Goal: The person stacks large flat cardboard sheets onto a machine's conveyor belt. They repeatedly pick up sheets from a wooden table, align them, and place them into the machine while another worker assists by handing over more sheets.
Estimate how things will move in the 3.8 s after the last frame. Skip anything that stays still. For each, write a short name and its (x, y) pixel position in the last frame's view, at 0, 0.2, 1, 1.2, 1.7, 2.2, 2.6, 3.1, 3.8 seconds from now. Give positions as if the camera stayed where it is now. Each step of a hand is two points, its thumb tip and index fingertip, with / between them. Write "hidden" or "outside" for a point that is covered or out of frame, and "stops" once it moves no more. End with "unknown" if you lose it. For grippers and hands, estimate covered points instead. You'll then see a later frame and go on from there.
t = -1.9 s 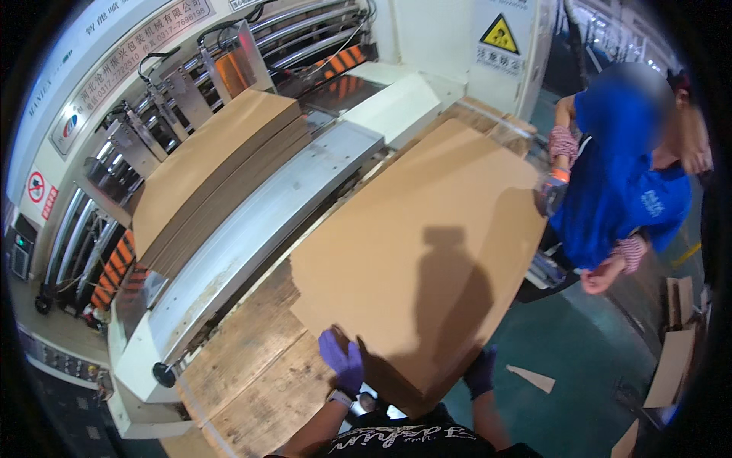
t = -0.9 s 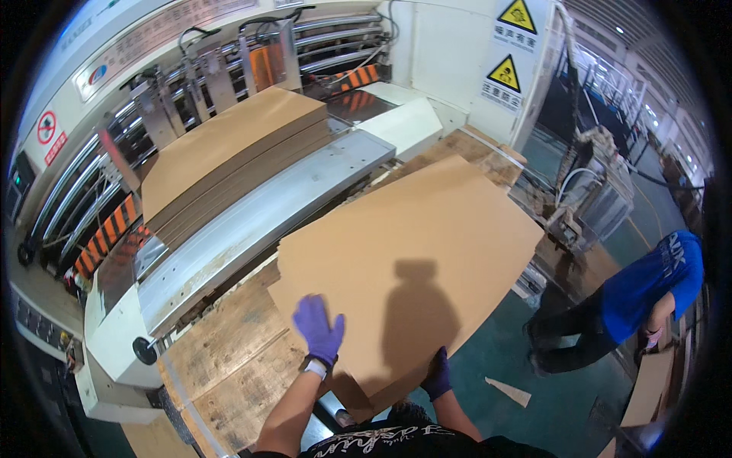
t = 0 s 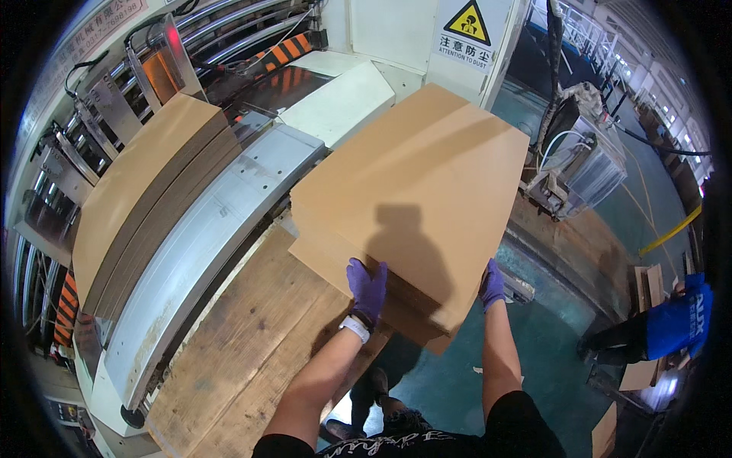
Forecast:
stack of brown cardboard sheets: (417, 195) (390, 189) (403, 198) (402, 229) (357, 382) outside outside (172, 390) (137, 341)
left hand: (387, 261)/(356, 259) (318, 239)/(301, 240) (286, 206)/(281, 215) (281, 250)/(277, 260) (226, 373)/(223, 359) (218, 440)/(217, 428) outside outside unknown
right hand: (490, 259)/(482, 257) (471, 261)/(469, 256) (481, 286)/(481, 271) (500, 316)/(493, 301) (451, 437)/(450, 428) outside unknown

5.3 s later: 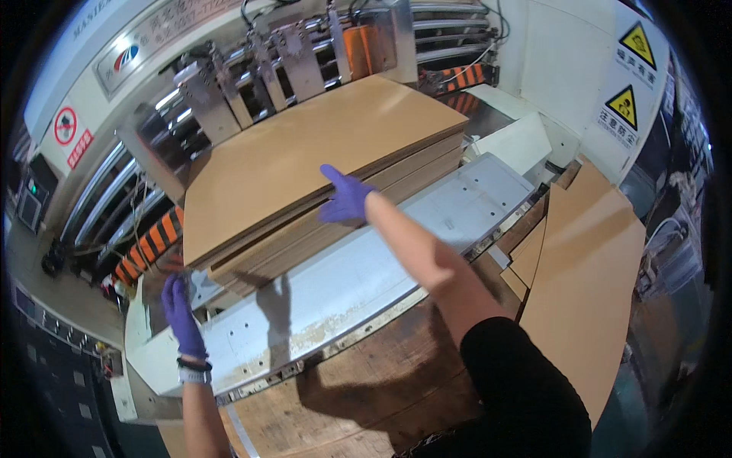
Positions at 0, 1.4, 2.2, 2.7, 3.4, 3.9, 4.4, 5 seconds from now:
stack of brown cardboard sheets: (578, 275) (564, 299) (574, 265) (575, 327) (559, 323) (547, 269) (465, 259) (339, 237)
left hand: (177, 287)/(176, 276) (450, 405)/(447, 396) (511, 347)/(509, 324) (515, 383)/(520, 370) (350, 416)/(354, 386) (434, 374)/(385, 347) (385, 445)/(359, 425) (135, 429)/(138, 396)
right hand: (325, 169)/(327, 194) (602, 366)/(619, 368) (604, 337)/(594, 335) (590, 414)/(583, 404) (572, 443)/(551, 438) (559, 338)/(535, 337) (521, 332)/(493, 331) (482, 292)/(451, 275)

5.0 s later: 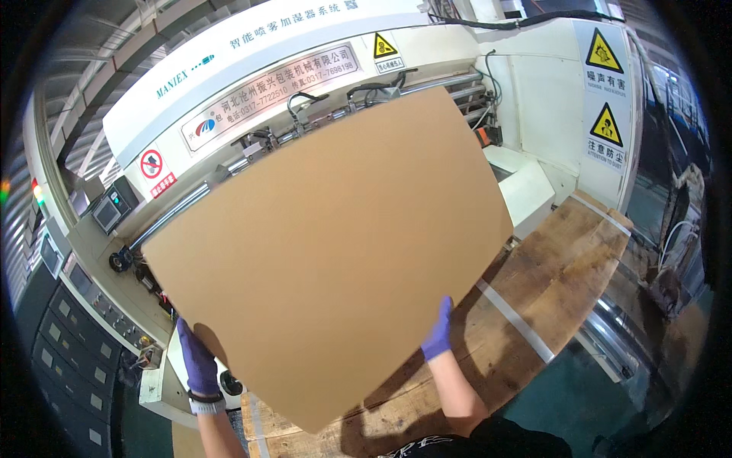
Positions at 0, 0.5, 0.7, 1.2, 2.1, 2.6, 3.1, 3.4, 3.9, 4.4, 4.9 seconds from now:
stack of brown cardboard sheets: (337, 246) (331, 198) (332, 208) (337, 216) stops
thick stack of brown cardboard sheets: hidden hidden hidden hidden (555, 325) (550, 322) (543, 325) (523, 357) (522, 377) (503, 384) (464, 414)
left hand: (188, 331)/(200, 316) (232, 276)/(225, 266) (257, 278)/(244, 270) (282, 256)/(268, 245) (414, 419)/(410, 408) (424, 352)/(420, 338) (418, 345)/(422, 347) (400, 373)/(404, 370) (388, 381)/(396, 384) (386, 382)/(392, 379) (364, 401)/(374, 392)
right hand: (447, 298)/(424, 287) (372, 206)/(372, 212) (350, 223)/(357, 236) (386, 203)/(387, 190) (461, 397)/(458, 393) (580, 400)/(578, 400) (570, 402)/(553, 398) (543, 450)/(533, 444) outside/(522, 456) outside/(529, 456) outside/(517, 456)

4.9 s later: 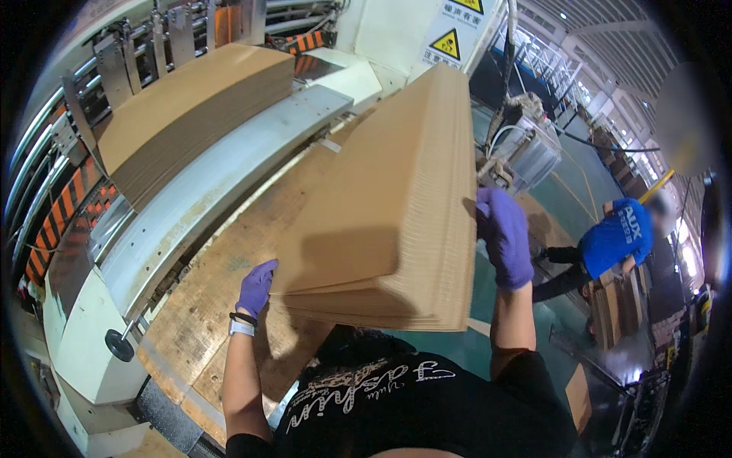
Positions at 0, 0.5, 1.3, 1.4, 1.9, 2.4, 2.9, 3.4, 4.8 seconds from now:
thick stack of brown cardboard sheets: (395, 212) (317, 140) (304, 129) (300, 131) (260, 211) (246, 220) (249, 190) (254, 159) (303, 139)
left hand: (269, 272)/(273, 259) (290, 259)/(192, 219) (276, 247)/(190, 236) (272, 256)/(189, 241) (175, 396)/(158, 394) (178, 394)/(166, 387) (142, 424)/(114, 412) (336, 252)/(276, 215) outside
right hand: (478, 208)/(475, 204) (356, 123)/(353, 111) (336, 124)/(293, 68) (336, 127)/(291, 70) (246, 261)/(190, 165) (243, 241)/(184, 155) (231, 248)/(179, 157) (226, 238)/(181, 150) (228, 245)/(193, 155)

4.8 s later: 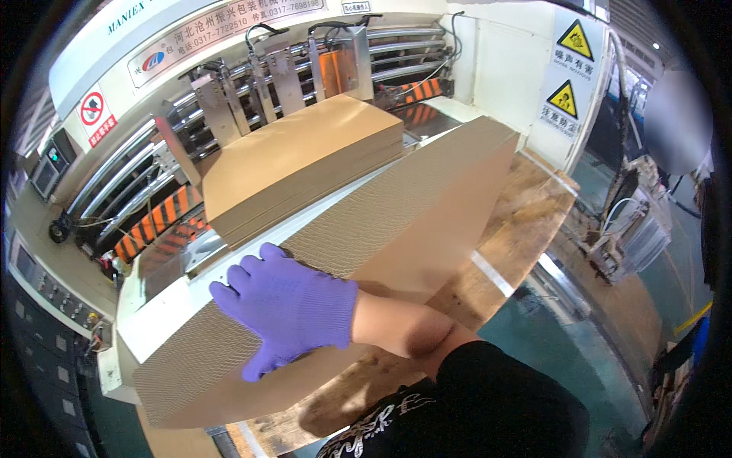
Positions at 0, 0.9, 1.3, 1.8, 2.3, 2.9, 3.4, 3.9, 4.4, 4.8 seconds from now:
thick stack of brown cardboard sheets: (349, 275) (310, 293) (331, 275) (346, 234) (311, 194) (299, 165) (291, 143) (287, 144) (293, 146) (306, 139)
left hand: outside (192, 414)/(189, 397) (202, 413)/(201, 405) (158, 399)/(153, 383) (104, 331)/(105, 312) (207, 281)/(219, 272) (172, 212)/(181, 198) (226, 203)/(204, 195) (237, 192)/(223, 181) (322, 322)/(306, 303)
right hand: (257, 367)/(236, 285) (259, 370)/(225, 286) (404, 296)/(377, 254) (407, 307)/(384, 308) (413, 275)/(384, 269) (358, 159)/(357, 159) (365, 129)/(364, 139) (351, 150)/(365, 133) (342, 133)/(354, 117) (385, 294)/(399, 276)

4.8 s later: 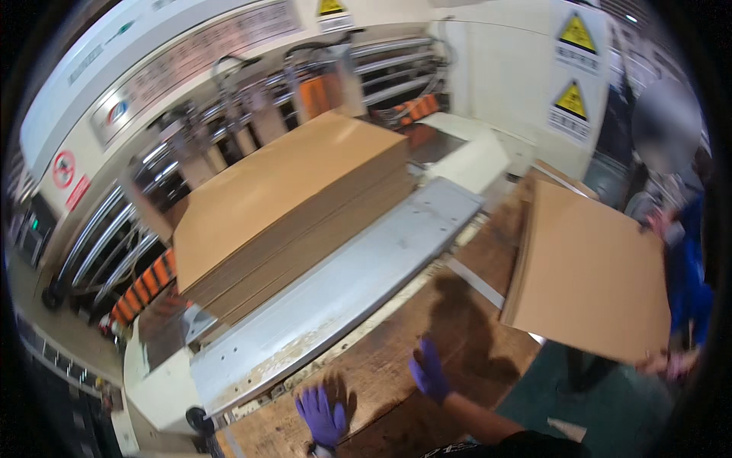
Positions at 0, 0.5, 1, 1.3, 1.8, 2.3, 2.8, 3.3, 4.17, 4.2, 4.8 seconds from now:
left hand: (342, 406)/(322, 388) (357, 451)/(334, 439) (338, 444)/(316, 434) (328, 439)/(302, 432) (316, 423)/(293, 418) (325, 431)/(299, 424) (319, 433)/(294, 427) (334, 438)/(310, 432) (337, 445)/(310, 439) stops
right hand: (408, 363)/(421, 340) (434, 413)/(440, 394) (422, 431)/(420, 417) (472, 454)/(470, 448) outside (514, 455)/(515, 454) (513, 445)/(512, 444) (524, 448)/(523, 450) (513, 356)/(525, 338) stops

